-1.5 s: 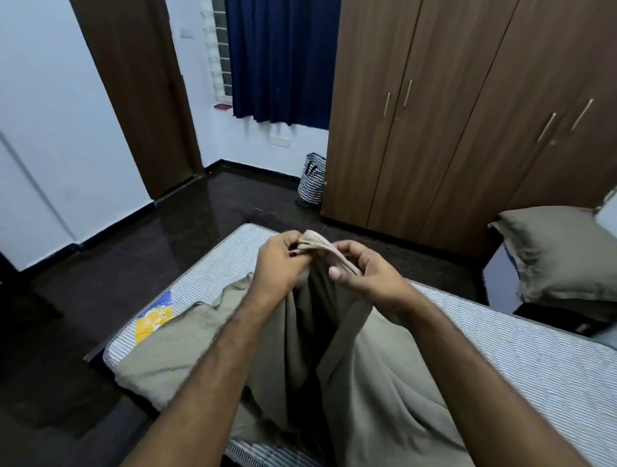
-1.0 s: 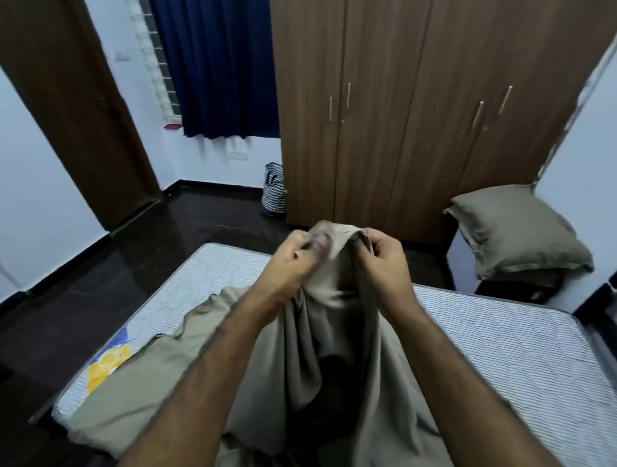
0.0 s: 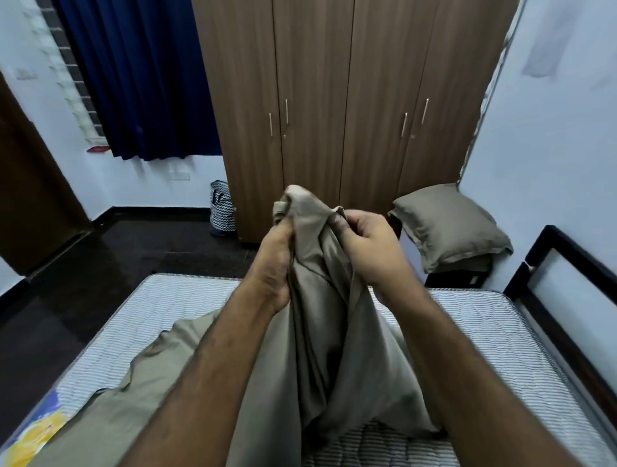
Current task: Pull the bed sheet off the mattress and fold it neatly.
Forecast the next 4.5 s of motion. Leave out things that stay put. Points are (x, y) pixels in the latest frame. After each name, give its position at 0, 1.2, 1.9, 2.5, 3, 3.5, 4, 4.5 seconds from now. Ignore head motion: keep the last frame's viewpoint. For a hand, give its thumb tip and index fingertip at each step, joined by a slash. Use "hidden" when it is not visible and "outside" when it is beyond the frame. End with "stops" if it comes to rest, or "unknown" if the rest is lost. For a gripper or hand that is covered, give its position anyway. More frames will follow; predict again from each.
olive-grey bed sheet: (313, 347) (452, 319) (432, 341) (395, 328) (359, 353) (325, 373) (321, 395) (401, 343)
left hand: (306, 208)/(332, 222) (524, 135)/(526, 145) (565, 219)/(549, 227) (426, 171)/(429, 172) (417, 212)/(421, 213) (348, 217)/(352, 202) (420, 285)/(424, 278) (435, 235)/(437, 239)
right hand: (331, 214)/(332, 238) (585, 219)/(575, 204) (556, 204)/(539, 234) (472, 237)/(461, 250) (448, 235)/(430, 247) (414, 282)/(414, 308) (392, 299)/(390, 277) (426, 270)/(444, 220)

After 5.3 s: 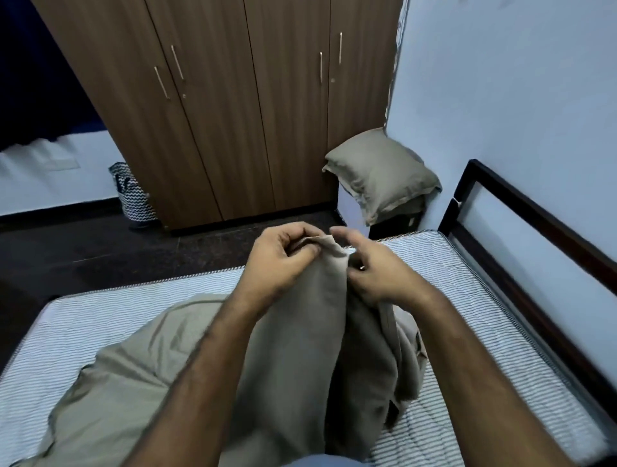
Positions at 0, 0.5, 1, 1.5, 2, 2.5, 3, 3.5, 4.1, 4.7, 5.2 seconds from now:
olive-grey bed sheet: (289, 361) (278, 357) (290, 367) (293, 358) (284, 378) (283, 374) (298, 351) (284, 353) (274, 365) (272, 372) (275, 358)
left hand: (313, 249)/(327, 244) (317, 260)/(309, 260) (334, 241)/(339, 253) (329, 262)/(323, 254) (317, 259)/(333, 242) (296, 256)/(298, 268) (306, 245)/(290, 251) (309, 266)/(298, 253) (295, 256)/(298, 246) (305, 264)/(322, 256) (282, 256)/(278, 251)
right hand: (340, 265)/(330, 235) (342, 214)/(346, 230) (352, 232)/(353, 221) (364, 210)/(369, 226) (315, 264)/(312, 254) (320, 254)/(328, 257) (379, 189)/(388, 192) (349, 199)/(351, 212) (314, 237)/(318, 252) (308, 274)/(297, 256) (345, 213)/(336, 216)

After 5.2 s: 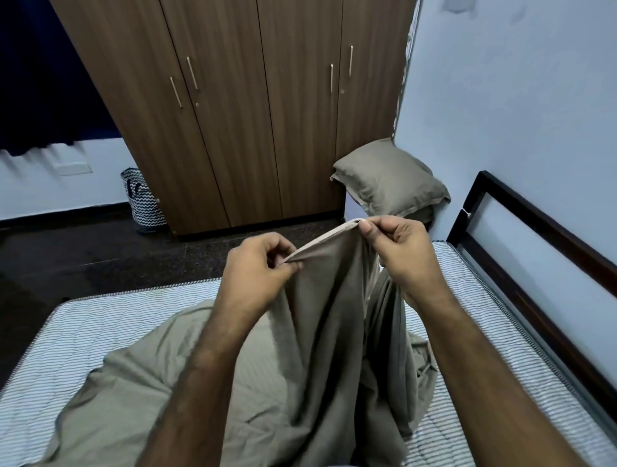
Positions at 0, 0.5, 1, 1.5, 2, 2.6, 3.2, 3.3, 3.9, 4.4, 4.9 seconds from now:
olive-grey bed sheet: (294, 366) (287, 366) (296, 377) (303, 391) (316, 388) (320, 377) (297, 377) (297, 375) (297, 388) (304, 394) (299, 395)
left hand: (301, 264)/(297, 258) (291, 242)/(287, 261) (357, 278)/(315, 216) (367, 291)/(337, 305) (362, 276)/(347, 290) (341, 255)/(335, 252) (331, 258)/(324, 246) (334, 261)/(325, 247) (319, 260)/(319, 273) (334, 281)/(336, 280) (325, 279)/(329, 281)
right hand: (364, 222)/(355, 225) (365, 224)/(361, 224) (317, 248)/(310, 254) (351, 234)/(332, 256) (366, 279)/(354, 283) (393, 235)/(396, 246) (331, 252)/(331, 263) (350, 232)/(349, 243) (431, 211)/(427, 218) (325, 258)/(329, 263) (338, 273)/(331, 266)

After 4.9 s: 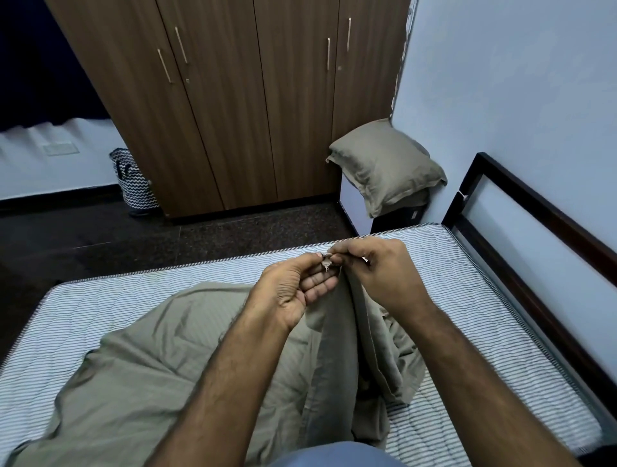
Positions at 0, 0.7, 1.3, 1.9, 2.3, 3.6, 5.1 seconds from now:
olive-grey bed sheet: (299, 371) (295, 367) (292, 366) (292, 366) (319, 349) (330, 126) (376, 121)
left hand: (324, 258)/(328, 260) (324, 259)/(329, 262) (323, 264)/(325, 263) (334, 253)/(325, 228) (361, 214)/(346, 215) outside outside
right hand: (338, 252)/(330, 245) (340, 258)/(334, 251) (337, 259)/(328, 250) (337, 248)/(328, 248) (362, 204)/(354, 212) outside outside

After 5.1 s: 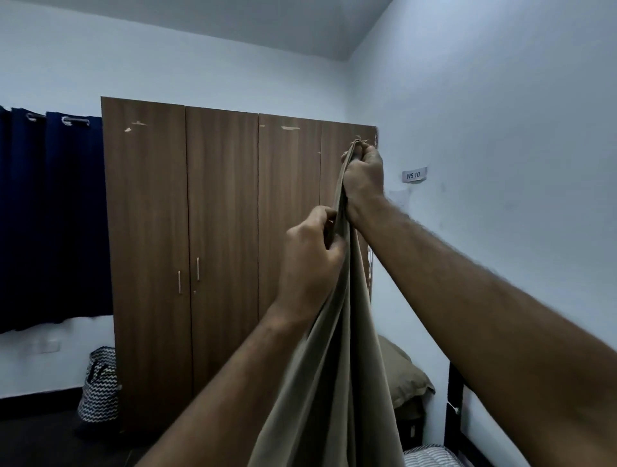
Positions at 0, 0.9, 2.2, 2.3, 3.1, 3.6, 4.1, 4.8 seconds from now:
olive-grey bed sheet: (333, 371) (318, 374) outside outside outside outside outside outside
left hand: (345, 228)/(343, 214) (311, 232)/(296, 213) (266, 368)/(271, 369) (263, 393)/(271, 386) (178, 454)/(190, 465) (167, 453)/(178, 449) (165, 449)/(177, 456) (156, 457)/outside
right hand: (357, 157)/(345, 154) (311, 178)/(301, 179) (269, 364)/(256, 360) (270, 385)/(255, 379) outside outside outside outside

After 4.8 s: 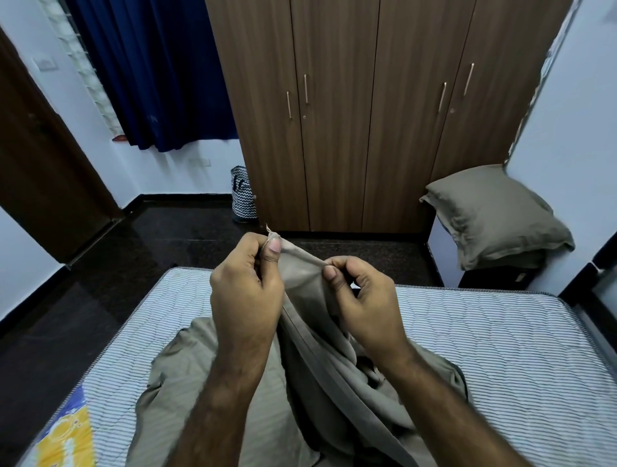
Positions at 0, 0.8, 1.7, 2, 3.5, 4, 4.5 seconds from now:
olive-grey bed sheet: (304, 376) (302, 374) (300, 389) (299, 390) (311, 391) stops
left hand: (274, 238)/(277, 254) (292, 240)/(288, 263) (324, 292)/(303, 285) (325, 285)/(307, 288) (330, 290)/(296, 292) (316, 296)/(298, 290) (319, 293)/(321, 282)
right hand: (330, 268)/(323, 269) (330, 272)/(328, 284) (335, 286)/(320, 273) (331, 290)/(321, 278) (341, 290)/(330, 289) (337, 310)/(322, 295) (341, 300)/(321, 288)

